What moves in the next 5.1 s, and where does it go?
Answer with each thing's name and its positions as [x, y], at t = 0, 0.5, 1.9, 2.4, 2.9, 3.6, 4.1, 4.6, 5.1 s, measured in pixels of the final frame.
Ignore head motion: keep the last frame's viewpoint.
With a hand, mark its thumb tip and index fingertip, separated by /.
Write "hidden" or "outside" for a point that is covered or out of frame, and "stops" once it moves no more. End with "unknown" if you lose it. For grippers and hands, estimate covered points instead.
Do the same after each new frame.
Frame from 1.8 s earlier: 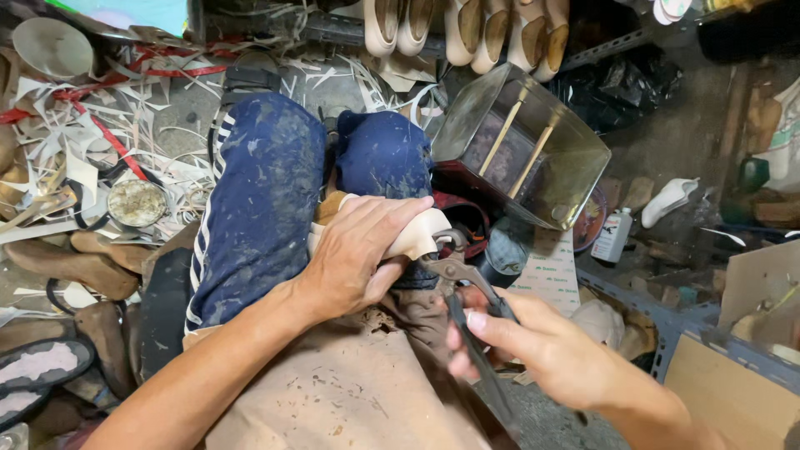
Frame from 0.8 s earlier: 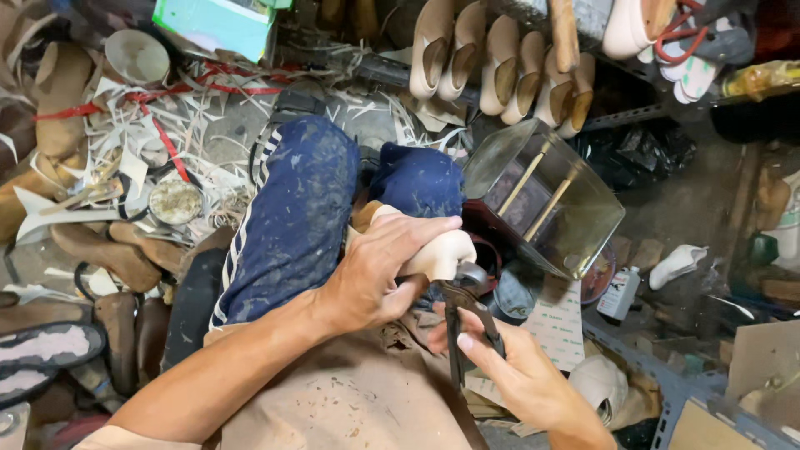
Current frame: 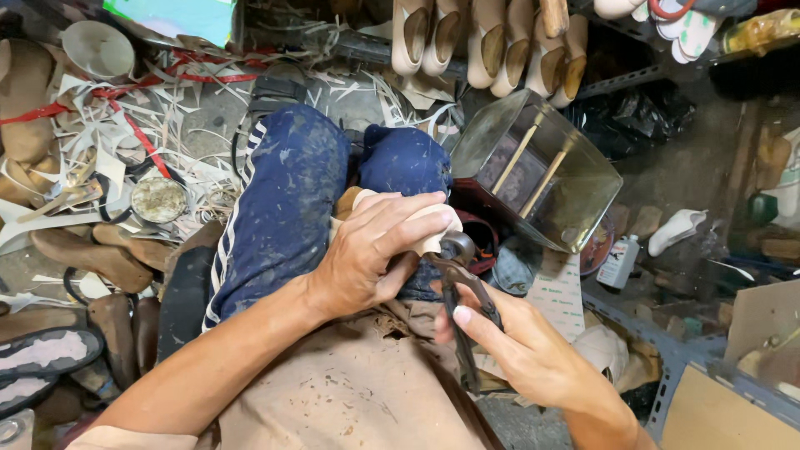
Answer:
cream shoe on a wooden last: [402, 222] [407, 200] [400, 202] [398, 200] [395, 196] [394, 240] [392, 219] stops
metal lasting pliers: [460, 296] [442, 247] [438, 243] [444, 240] [442, 229] [420, 281] [414, 308] stops
cobbler's hammer with wooden handle: [554, 13] [554, 13] [554, 13] [554, 13] [554, 13] [554, 13] outside [543, 185] [528, 205]
left hand: [412, 243]/[446, 219] [404, 228]/[426, 167] [402, 204]/[418, 169] [401, 202]/[419, 168] [401, 199]/[417, 166] [408, 245]/[426, 225] [429, 230]/[419, 173] [420, 230]/[413, 169] [411, 230]/[407, 163]
right hand: [460, 309]/[443, 326] [438, 267]/[428, 257] [456, 261]/[433, 254] [464, 261]/[441, 258] [457, 251]/[450, 258] [418, 295]/[427, 314] outside [513, 222]/[496, 212] [491, 230]/[481, 206]

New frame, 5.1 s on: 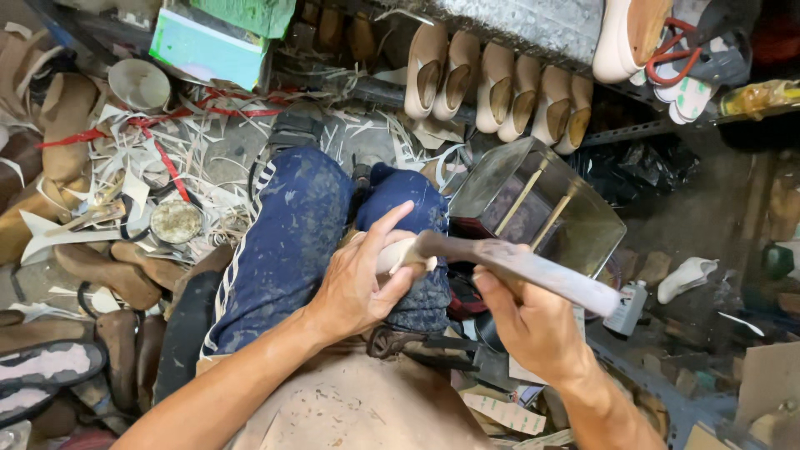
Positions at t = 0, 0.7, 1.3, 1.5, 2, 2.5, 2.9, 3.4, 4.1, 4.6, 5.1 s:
cream shoe on a wooden last: [390, 256] [379, 252] [381, 246] [370, 252] [349, 270] [355, 265] [356, 265] [351, 266] [364, 282] [345, 304] [380, 270]
metal lasting pliers: [415, 344] [415, 344] [415, 344] [415, 344] [415, 344] [415, 344] [415, 344] [415, 344] [415, 344] [415, 344] [451, 348]
cobbler's hammer with wooden handle: [510, 266] [461, 259] [462, 267] [455, 255] [491, 281] [498, 309] [523, 280] [467, 279] [546, 18] [544, 68] [544, 68]
left hand: [408, 271]/[408, 208] [390, 233]/[377, 179] [388, 231]/[365, 176] [380, 230]/[370, 170] [413, 284]/[400, 216] [415, 279]/[402, 214] [417, 276]/[403, 215] [419, 274]/[403, 213] [387, 348]/[393, 313] [367, 364]/[280, 282] [410, 287]/[397, 235]
right hand: [483, 278]/[476, 253] [441, 277]/[445, 271] [443, 268]/[440, 253] [437, 265]/[433, 251] [464, 287]/[459, 278] [469, 298]/[469, 296] [499, 283]/[493, 303] [445, 269]/[450, 269] [534, 29]/[544, 15] [461, 260]/[458, 247] [462, 344]/[453, 349]

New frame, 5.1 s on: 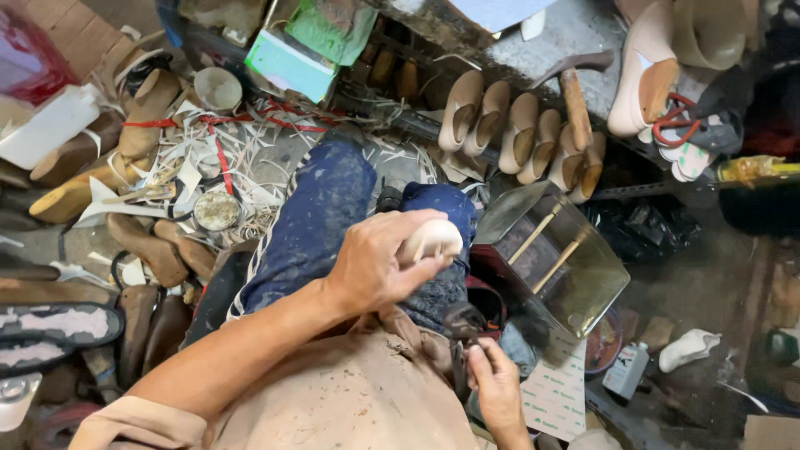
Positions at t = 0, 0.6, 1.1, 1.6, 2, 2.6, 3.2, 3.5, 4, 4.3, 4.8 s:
cream shoe on a wooden last: [422, 244] [439, 251] [428, 259] [433, 260] [429, 260] [418, 265] [413, 263] [410, 271] [423, 263] [422, 258] [419, 269]
metal lasting pliers: [466, 344] [467, 289] [482, 292] [474, 294] [480, 291] [476, 293] [476, 300] [465, 313] [468, 287] [463, 288] [456, 314]
left hand: [446, 261]/[441, 216] [433, 256]/[461, 223] [430, 281]/[455, 237] [428, 282]/[457, 239] [432, 282]/[457, 235] [429, 285]/[454, 263] [438, 267]/[450, 245] [443, 276]/[456, 254] [438, 265]/[455, 242] [435, 260]/[453, 239] [438, 273]/[452, 261]
right hand: [474, 349]/[464, 354] [471, 318]/[460, 317] [493, 322]/[496, 343] [484, 327]/[464, 314] [490, 322]/[495, 342] [495, 328]/[488, 298] [509, 336]/[502, 308] [485, 351]/[483, 327] [483, 309]/[470, 304] [477, 316]/[466, 305] [465, 339]/[469, 323]

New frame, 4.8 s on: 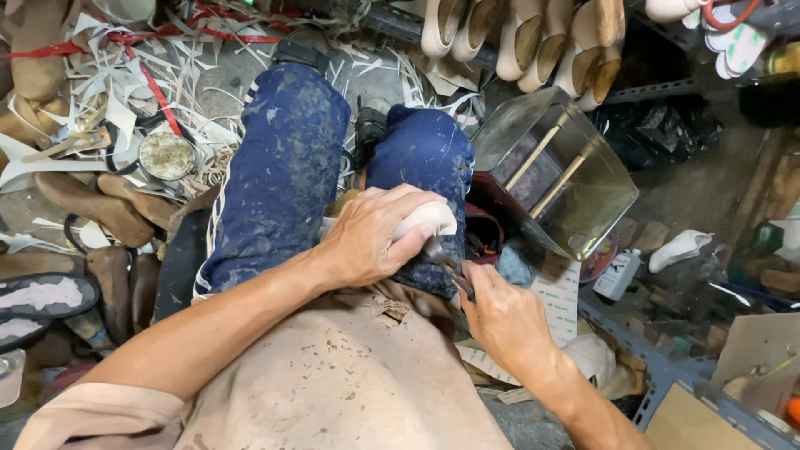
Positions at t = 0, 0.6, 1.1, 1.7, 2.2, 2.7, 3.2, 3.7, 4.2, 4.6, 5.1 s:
cream shoe on a wooden last: [405, 222] [407, 216] [396, 240] [365, 197] [354, 208] [360, 208] [363, 204] [367, 199] [370, 195] stops
metal lasting pliers: [451, 269] [456, 257] [426, 288] [419, 297] stops
cobbler's hammer with wooden handle: [610, 18] [610, 18] [610, 18] outside [538, 191] [524, 194] [547, 177] [499, 227] [499, 236] [496, 229] [481, 216]
left hand: [428, 228]/[444, 208] [422, 217]/[437, 197] [419, 258]/[434, 228] [451, 202]/[435, 180] [443, 208]/[419, 135] [438, 208]/[421, 131] [439, 207]/[421, 126] [431, 193]/[417, 114] [435, 190]/[413, 115] [429, 187]/[412, 115] [428, 196]/[424, 129]
right hand: [462, 289]/[466, 272] [459, 274]/[463, 297] [422, 296]/[426, 321] outside [521, 225]/[513, 211] [486, 205]/[490, 198] [511, 198]/[500, 193] [463, 233]/[469, 219] [460, 244]/[465, 233] [462, 220]/[466, 213] [461, 232]/[444, 238]

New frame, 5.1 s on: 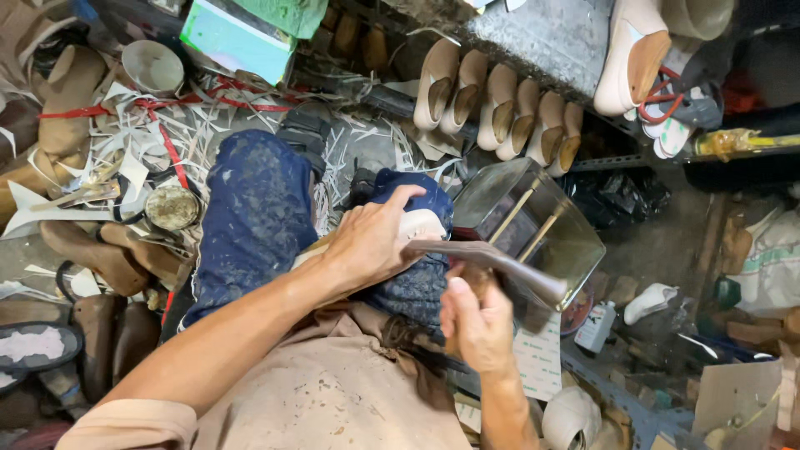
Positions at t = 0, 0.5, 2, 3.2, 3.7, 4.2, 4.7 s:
cream shoe on a wooden last: [378, 243] [363, 251] [365, 257] [366, 240] [365, 238] [364, 238] [405, 263]
cobbler's hammer with wooden handle: [478, 265] [544, 280] [498, 263] [520, 283] [509, 272] [526, 248] [560, 257]
left hand: [427, 248]/[422, 191] [410, 269]/[391, 206] [416, 279]/[393, 225] [439, 269]/[425, 220] [439, 252]/[414, 228] [441, 251]/[419, 229] [399, 303]/[411, 234]
right hand: [456, 279]/[442, 285] [524, 281]/[524, 254] [465, 256]/[473, 250] [499, 283]/[492, 286] [471, 266]/[484, 270] [490, 253]/[488, 276] [539, 256]/[526, 260]

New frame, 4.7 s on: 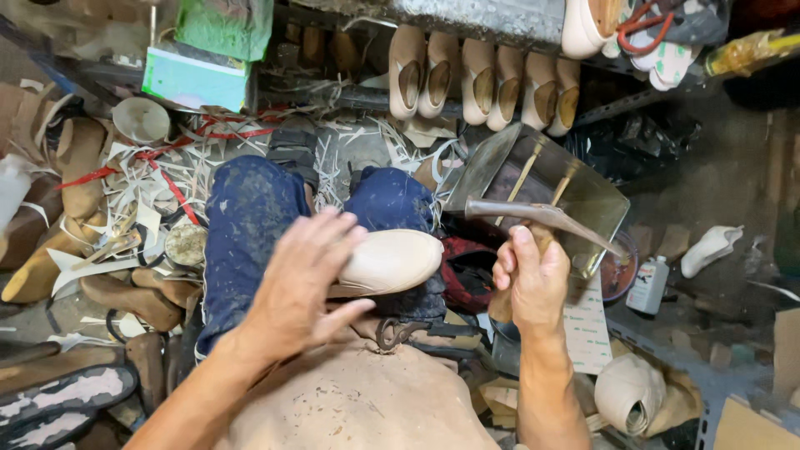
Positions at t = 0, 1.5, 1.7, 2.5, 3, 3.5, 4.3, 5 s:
cream shoe on a wooden last: [369, 262] [336, 243] [333, 249] [339, 243] [336, 231] [329, 237] [325, 260] [293, 244]
metal lasting pliers: [422, 336] [422, 336] [422, 336] [422, 336] [422, 336] [422, 336] [436, 311] [354, 260]
cobbler's hammer with wooden handle: [535, 228] [435, 252] [427, 262] [505, 6] [499, 16] stops
left hand: [372, 303]/[367, 232] [328, 277]/[317, 253] [327, 280]/[317, 257] [337, 276]/[332, 246] [301, 202]/[345, 191] [293, 208]/[348, 206] [342, 262]/[341, 221] [269, 249]/[303, 202]
right hand: [521, 229]/[509, 236] [419, 249]/[431, 251] [423, 257]/[430, 262] [502, 17]/outside [487, 160]/[477, 142] [455, 309]/[451, 301] [426, 324]/[417, 332] [374, 275]/[382, 280]

